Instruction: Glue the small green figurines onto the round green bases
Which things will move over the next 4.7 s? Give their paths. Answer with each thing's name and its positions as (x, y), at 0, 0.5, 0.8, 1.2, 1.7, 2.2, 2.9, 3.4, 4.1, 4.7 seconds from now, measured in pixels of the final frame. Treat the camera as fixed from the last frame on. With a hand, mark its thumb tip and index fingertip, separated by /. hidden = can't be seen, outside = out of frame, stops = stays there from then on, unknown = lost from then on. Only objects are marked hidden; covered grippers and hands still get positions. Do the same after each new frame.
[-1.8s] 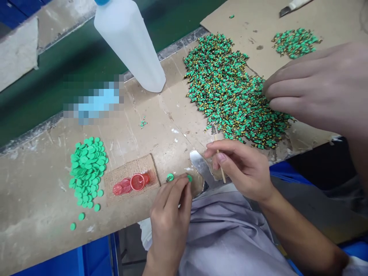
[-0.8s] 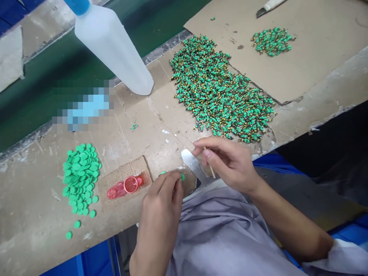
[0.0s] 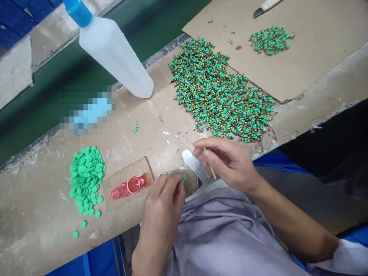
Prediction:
thin wooden-handled brush: (210, 165) (209, 164) (204, 164) (197, 171) (196, 172) (196, 168) (204, 166) stops
small green and gold figurine: hidden hidden (176, 187) (174, 217) (173, 232) (170, 208) hidden hidden hidden hidden
left hand: (179, 183)/(185, 182) (178, 184)/(183, 179) (178, 192)/(179, 187) (180, 216)/(178, 213) (182, 230)/(177, 233) (174, 209)/(175, 209) (174, 190)/(179, 187) (173, 187)/(180, 183) (173, 185)/(180, 180) (179, 185)/(186, 181)
right hand: (204, 154)/(193, 148) (204, 155)/(193, 150) (203, 171)/(191, 151) (199, 197)/(187, 157) (201, 184)/(188, 157) (198, 189)/(187, 157) (198, 169)/(188, 160) stops

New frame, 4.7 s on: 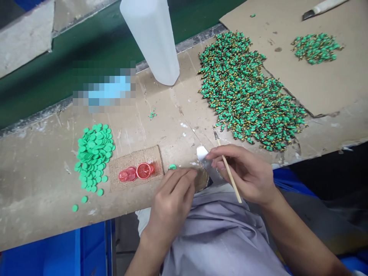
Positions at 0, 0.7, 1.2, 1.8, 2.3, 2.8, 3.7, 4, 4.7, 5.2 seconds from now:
thin wooden-handled brush: (226, 163) (229, 164) (227, 157) (223, 165) (219, 167) (222, 172) (222, 172) (222, 173) (226, 170) (227, 169)
left hand: (190, 179)/(199, 176) (189, 178)/(200, 173) (190, 178)/(199, 172) (190, 177)/(199, 172) (190, 179)/(198, 173) (190, 179)/(198, 172) (187, 179)/(199, 170) (185, 178)/(198, 169) (185, 178)/(196, 170) (187, 179)/(195, 173)
right hand: (217, 166)/(210, 154) (232, 162)/(216, 145) (223, 157)/(225, 145) (206, 172)/(206, 172) (204, 172)/(202, 174) (201, 175)/(200, 177) (204, 175)/(205, 177) (203, 175)/(203, 181) (211, 173)/(213, 173) (210, 172)/(214, 173)

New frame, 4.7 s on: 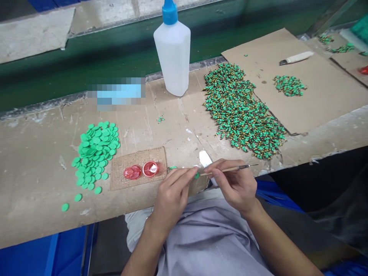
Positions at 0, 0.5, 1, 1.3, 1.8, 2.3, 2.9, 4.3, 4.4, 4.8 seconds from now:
thin wooden-handled brush: (228, 169) (229, 169) (228, 170) (227, 169) (222, 172) (220, 171) (224, 168) (216, 169) (213, 170) (207, 174)
right hand: (214, 173)/(217, 172) (213, 172)/(217, 172) (212, 173)/(216, 171) (212, 173)/(216, 173) (207, 175)/(207, 175) (206, 173)/(205, 177) (210, 171)/(211, 171) (203, 173)/(202, 178) (201, 174)/(201, 180) (197, 175)/(195, 183)

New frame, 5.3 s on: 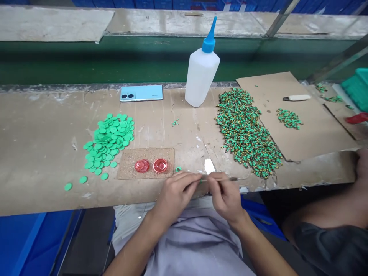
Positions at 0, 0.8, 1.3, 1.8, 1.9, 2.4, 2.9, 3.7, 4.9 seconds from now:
thin wooden-handled brush: (223, 179) (218, 180) (213, 181) (229, 175) (228, 174) (228, 176) (223, 183) (215, 183) (211, 191)
right hand: (212, 177)/(207, 182) (206, 179)/(202, 184) (202, 179)/(201, 189) (224, 174)/(219, 180) (224, 174)/(219, 180) (213, 177)/(210, 184) (210, 181)/(205, 185) (202, 181)/(199, 187) (201, 184)/(197, 191)

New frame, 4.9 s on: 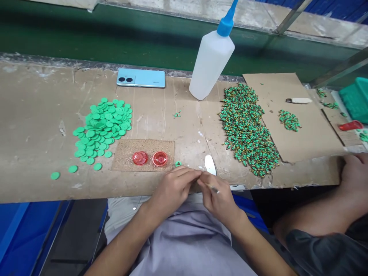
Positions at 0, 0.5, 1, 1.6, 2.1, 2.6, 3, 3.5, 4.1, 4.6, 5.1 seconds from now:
thin wooden-handled brush: (212, 188) (217, 185) (220, 180) (230, 184) (240, 182) (243, 180) (236, 180) (232, 177) (215, 197) (211, 204) (215, 204)
small green and gold figurine: hidden hidden hidden hidden hidden hidden (194, 181) hidden hidden hidden (184, 192)
round green base: (199, 176) (199, 176) (199, 176) (199, 176) (199, 176) (199, 176) (199, 176) hidden hidden hidden (192, 191)
left hand: (194, 177)/(205, 177) (194, 181)/(199, 176) (195, 180)/(198, 178) (195, 179)/(202, 176) (197, 179)/(203, 172) (197, 179)/(205, 176) (192, 179)/(193, 179) (200, 180)/(205, 178) (195, 193)/(202, 193) (189, 197)/(193, 197) (187, 194)/(188, 191)
right hand: (202, 180)/(197, 187) (203, 180)/(198, 185) (205, 179)/(202, 185) (217, 183)/(212, 186) (227, 181)/(220, 183) (227, 178)/(223, 179) (223, 179)/(217, 183) (232, 177)/(222, 172) (200, 195)/(197, 186) (195, 198)/(193, 197) (194, 195)/(191, 189)

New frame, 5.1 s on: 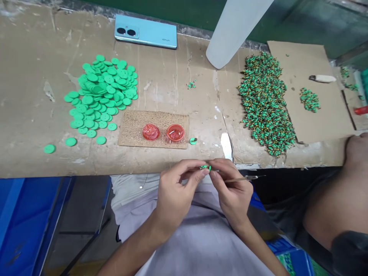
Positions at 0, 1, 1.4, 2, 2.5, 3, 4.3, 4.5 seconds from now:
thin wooden-handled brush: (237, 179) (259, 182) (250, 190) (241, 195) (234, 191) (235, 192) (229, 174) (220, 172)
small green and gold figurine: (203, 168) (209, 170) (204, 182) (198, 182) (195, 179) (196, 178) (209, 164) (207, 163)
round green base: (209, 167) (217, 168) (207, 172) (200, 174) (198, 171) (199, 172) (208, 161) (205, 160)
left hand: (207, 169)/(208, 166) (221, 173)/(211, 172) (206, 181)/(205, 181) (197, 183)/(199, 184) (194, 177)/(197, 178) (199, 175)/(198, 177) (207, 163)/(214, 164) (203, 163)/(211, 163)
right hand: (211, 171)/(209, 165) (213, 171)/(217, 164) (204, 178)/(206, 167) (200, 184)/(198, 170) (201, 182)/(199, 167) (203, 182)/(200, 168) (218, 172)/(210, 161) (214, 172)/(208, 160)

